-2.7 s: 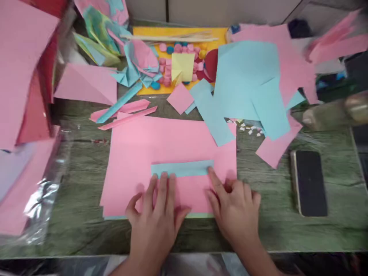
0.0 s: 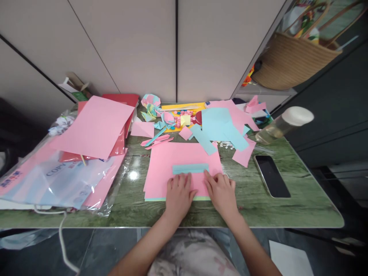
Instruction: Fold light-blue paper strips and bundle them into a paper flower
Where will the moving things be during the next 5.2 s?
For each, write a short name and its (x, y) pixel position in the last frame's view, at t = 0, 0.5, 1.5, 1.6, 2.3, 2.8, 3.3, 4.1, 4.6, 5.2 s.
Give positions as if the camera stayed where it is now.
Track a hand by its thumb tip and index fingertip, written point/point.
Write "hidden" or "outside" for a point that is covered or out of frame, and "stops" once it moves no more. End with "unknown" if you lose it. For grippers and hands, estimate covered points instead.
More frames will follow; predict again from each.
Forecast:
folded light-blue paper strip: (191, 169) (185, 167) (187, 167) (188, 169) (199, 171) (195, 171) (195, 169) (195, 167) (194, 165) (192, 165)
left hand: (195, 190)/(191, 175) (191, 187)/(187, 175) (178, 173)/(173, 163) (182, 168)/(178, 157) (195, 171)/(197, 169) (184, 180)/(189, 174) (183, 180)/(188, 174) (186, 179)/(190, 171) (188, 171)/(188, 171) (187, 187)/(191, 178)
right hand: (208, 182)/(207, 172) (198, 182)/(193, 172) (206, 189)/(200, 181) (198, 197)/(192, 189) (205, 176)/(202, 173) (205, 178)/(202, 170) (205, 179)/(201, 171) (203, 176)/(200, 169) (201, 171)/(201, 172) (200, 168)/(202, 170)

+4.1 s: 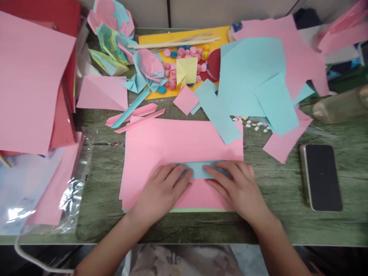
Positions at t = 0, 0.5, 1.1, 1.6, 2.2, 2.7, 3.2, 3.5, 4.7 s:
folded light-blue paper strip: (200, 170) (198, 167) (194, 164) (195, 165) (194, 165) (194, 165) (194, 165) (193, 166) (199, 166)
left hand: (183, 185)/(190, 173) (186, 176)/(187, 174) (185, 200)/(191, 185) (192, 203)/(190, 180) (194, 205)/(189, 180) (195, 204)/(190, 179) (195, 205)/(190, 180) (194, 204)/(189, 181) (204, 199)/(196, 174)
right hand: (212, 182)/(207, 169) (210, 174)/(208, 173) (208, 168)/(211, 169) (209, 170)/(211, 170) (206, 169)/(210, 169) (205, 169)/(211, 170) (206, 170)/(211, 171) (205, 170)/(212, 170) (217, 171)/(220, 169)

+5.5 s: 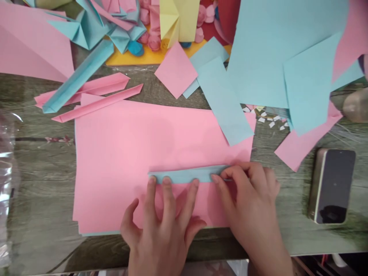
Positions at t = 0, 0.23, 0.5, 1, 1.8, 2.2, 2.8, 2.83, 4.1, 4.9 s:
folded light-blue paper strip: (189, 175) (189, 175) (189, 176) (188, 176) (190, 177) (190, 178) (188, 185) (188, 186) (159, 210) (181, 258)
left hand: (196, 212)/(198, 185) (202, 216)/(205, 185) (202, 218)/(208, 187) unknown
right hand: (216, 179)/(224, 181) (220, 179)/(228, 178) (228, 205)/(221, 185) (225, 203)/(216, 181) (236, 203)/(224, 182) (232, 205)/(224, 185) (236, 207)/(225, 187) (236, 207)/(225, 187) (185, 196)/(180, 191) unknown

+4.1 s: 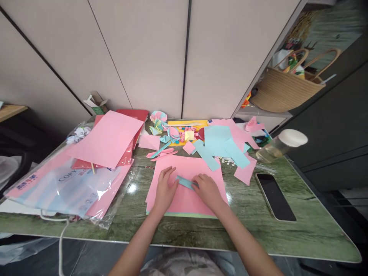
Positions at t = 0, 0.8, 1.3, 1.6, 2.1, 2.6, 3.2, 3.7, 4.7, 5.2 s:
folded light-blue paper strip: (187, 184) (195, 183) (196, 178) (196, 180) (196, 188) (205, 173) (205, 172) (200, 185) (194, 190) (195, 190)
left hand: (177, 179)/(176, 168) (200, 178)/(196, 172) (200, 178)/(196, 171) (199, 179)/(197, 170) (201, 187)/(201, 186) (200, 183)/(198, 186) (198, 182)/(197, 184) (199, 201)/(206, 186) (193, 171)/(193, 174) (192, 171)/(193, 174)
right hand: (196, 183)/(194, 183) (197, 170)/(196, 168) (197, 169)/(199, 172) (197, 172)/(197, 174) (202, 167)/(203, 172) (217, 159)/(215, 161) (218, 158)/(216, 161) (207, 166)/(207, 169) (196, 172)/(199, 177) (198, 175)/(195, 173)

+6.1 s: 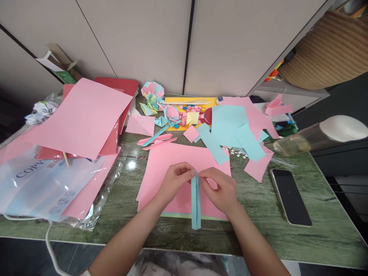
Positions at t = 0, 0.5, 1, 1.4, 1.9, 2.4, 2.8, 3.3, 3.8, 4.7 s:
folded light-blue paper strip: (196, 201) (196, 199) (196, 199) (196, 198) (194, 198) (195, 197) (196, 199) (201, 192) (217, 170) (202, 156)
left hand: (196, 173)/(197, 176) (198, 172)/(197, 175) (197, 172)/(198, 175) (196, 172)/(196, 175) (197, 172)/(197, 176) (197, 173)/(197, 175) (197, 174)/(196, 179) (189, 163)/(188, 168) (200, 188)/(199, 191) (197, 177)/(196, 180)
right hand: (205, 180)/(197, 178) (202, 174)/(202, 178) (201, 175)/(201, 178) (200, 176)/(201, 179) (199, 176)/(201, 178) (200, 175)/(201, 178) (198, 177)/(200, 180) (204, 194)/(202, 190) (232, 156)/(234, 146) (205, 180)/(199, 181)

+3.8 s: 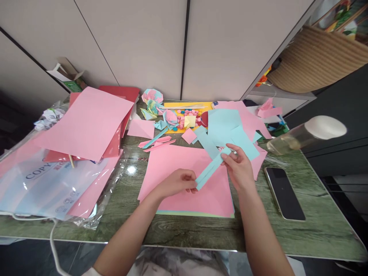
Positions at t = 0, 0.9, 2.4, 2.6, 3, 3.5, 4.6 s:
folded light-blue paper strip: (212, 168) (198, 154) (198, 149) (199, 150) (199, 149) (202, 159) (195, 192)
left hand: (197, 185)/(197, 187) (194, 174)/(193, 177) (196, 175)/(193, 177) (196, 174)/(194, 177) (195, 172)/(194, 176) (199, 179)/(197, 179) (193, 168)/(193, 171)
right hand: (226, 154)/(227, 145) (201, 176)/(195, 178) (200, 171)/(204, 158) (200, 171)/(205, 159) (200, 171)/(205, 156) (201, 168)/(201, 171) (198, 171)/(196, 170)

